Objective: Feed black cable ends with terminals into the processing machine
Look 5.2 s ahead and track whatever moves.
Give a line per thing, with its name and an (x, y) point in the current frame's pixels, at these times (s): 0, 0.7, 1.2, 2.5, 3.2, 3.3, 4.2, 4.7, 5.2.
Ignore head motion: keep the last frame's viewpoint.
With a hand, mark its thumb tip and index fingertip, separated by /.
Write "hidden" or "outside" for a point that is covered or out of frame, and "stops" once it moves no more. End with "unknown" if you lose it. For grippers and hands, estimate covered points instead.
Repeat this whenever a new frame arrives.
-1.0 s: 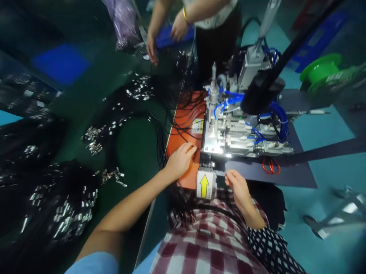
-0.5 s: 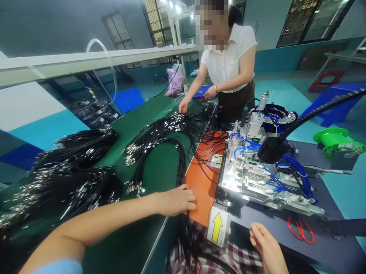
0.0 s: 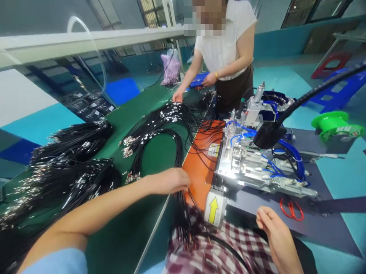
black cable with metal terminal: (192, 198) (190, 186) (187, 181) (188, 172) (187, 174) (188, 174) (185, 174) (180, 174) (178, 177)
left hand: (189, 191)/(187, 193) (177, 184)/(179, 188) (178, 183)/(177, 188) (212, 182)/(214, 188) (213, 187)/(213, 195) (215, 190)/(214, 193) (210, 183)/(210, 191) (211, 188)/(206, 192) (208, 189)/(210, 185)
right hand: (259, 210)/(260, 222) (213, 239)/(201, 231) (209, 221)/(194, 211) (223, 189)/(223, 185) (219, 183)/(220, 189) (219, 183)/(220, 191) (224, 188)/(220, 188) (213, 235)/(207, 243) (213, 195)/(214, 192)

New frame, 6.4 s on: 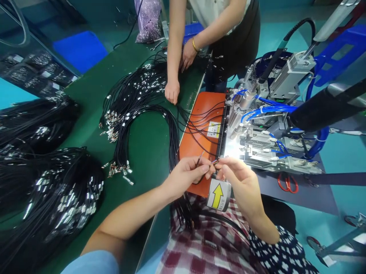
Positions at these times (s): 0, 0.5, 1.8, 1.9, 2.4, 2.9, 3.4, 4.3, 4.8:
black cable with metal terminal: (197, 163) (197, 164) (195, 175) (196, 170) (195, 167) stops
left hand: (214, 165)/(210, 173) (214, 165)/(213, 173) (217, 190)/(213, 181) (217, 191)/(212, 179) (217, 177)/(210, 172) (214, 167)/(205, 169) (215, 170)/(201, 169) (214, 167)/(204, 171) (214, 167)/(204, 170)
right hand: (222, 165)/(220, 162) (217, 161)/(215, 163) (227, 189)/(215, 195) (228, 185)/(213, 182) (204, 175)/(208, 184) (204, 172)/(206, 177) (221, 160)/(216, 161) (215, 156)/(216, 161) (216, 158)/(217, 163)

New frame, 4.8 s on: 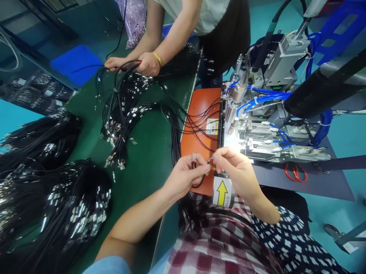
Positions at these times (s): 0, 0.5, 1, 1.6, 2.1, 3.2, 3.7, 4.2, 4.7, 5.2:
black cable with metal terminal: (193, 165) (196, 174) (190, 179) (193, 179) (197, 175) (195, 175) stops
left hand: (212, 165)/(204, 169) (221, 179)/(214, 178) (228, 204)/(228, 207) (229, 199)/(234, 199) (237, 191)/(238, 194) (232, 185)/(234, 187) (233, 185)/(236, 188) (236, 186)/(235, 186) (235, 180)/(231, 184) (237, 183)/(231, 184)
right hand: (214, 155)/(216, 160) (222, 163)/(224, 171) (239, 209)/(235, 202) (241, 207)/(238, 204) (241, 191)/(241, 197) (242, 197)/(237, 189) (236, 187)/(237, 192) (232, 189)/(235, 196) (231, 187)/(233, 193) (236, 186)/(235, 188)

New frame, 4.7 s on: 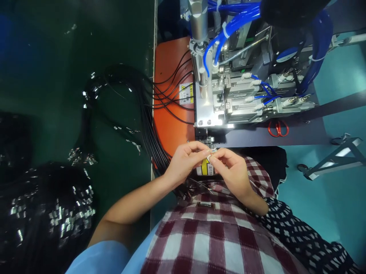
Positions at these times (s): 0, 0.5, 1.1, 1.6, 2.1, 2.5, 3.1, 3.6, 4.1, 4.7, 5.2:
left hand: (213, 150)/(210, 154) (214, 153)/(210, 155) (215, 156)/(213, 156) (217, 160)/(216, 162) (216, 156)/(212, 158) (216, 156)/(211, 157) (214, 154)/(210, 157) (212, 153)/(209, 157) (214, 154)/(209, 158) (200, 145)/(203, 148) (197, 145)/(208, 141)
right hand: (210, 158)/(213, 163) (215, 155)/(215, 158) (220, 152)/(221, 156) (221, 155)/(223, 161) (216, 157)/(217, 160) (215, 156)/(217, 159) (213, 154)/(215, 158) (214, 152)/(215, 156) (213, 153)/(214, 156) (220, 141)/(221, 145) (214, 137)/(217, 142)

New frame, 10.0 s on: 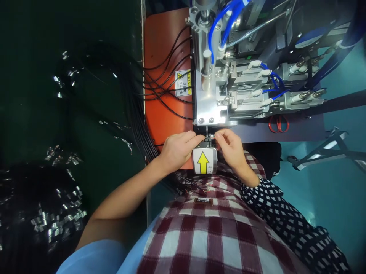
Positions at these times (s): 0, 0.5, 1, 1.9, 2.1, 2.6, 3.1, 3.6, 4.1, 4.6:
black cable with metal terminal: (160, 145) (160, 148) (167, 149) (157, 136) (158, 135) (154, 117) (161, 109) stops
black cable with metal terminal: hidden hidden hidden hidden hidden hidden (159, 163) (162, 150) (165, 153) (164, 156)
left hand: (198, 141)/(202, 138) (196, 145)/(202, 138) (204, 145)/(210, 137) (179, 151)/(179, 134) (179, 152)/(179, 135) (175, 125)/(181, 110) (189, 174)/(195, 173) (215, 169)/(217, 160) (218, 159)/(222, 160) (216, 157)/(217, 158)
right hand: (215, 132)/(215, 140) (214, 132)/(216, 139) (215, 133)/(216, 139) (217, 132)/(216, 138) (230, 133)/(224, 136) (238, 140)/(236, 143) (234, 158)/(227, 160) (227, 166)/(224, 170) (241, 152)/(239, 158) (234, 159)/(229, 153)

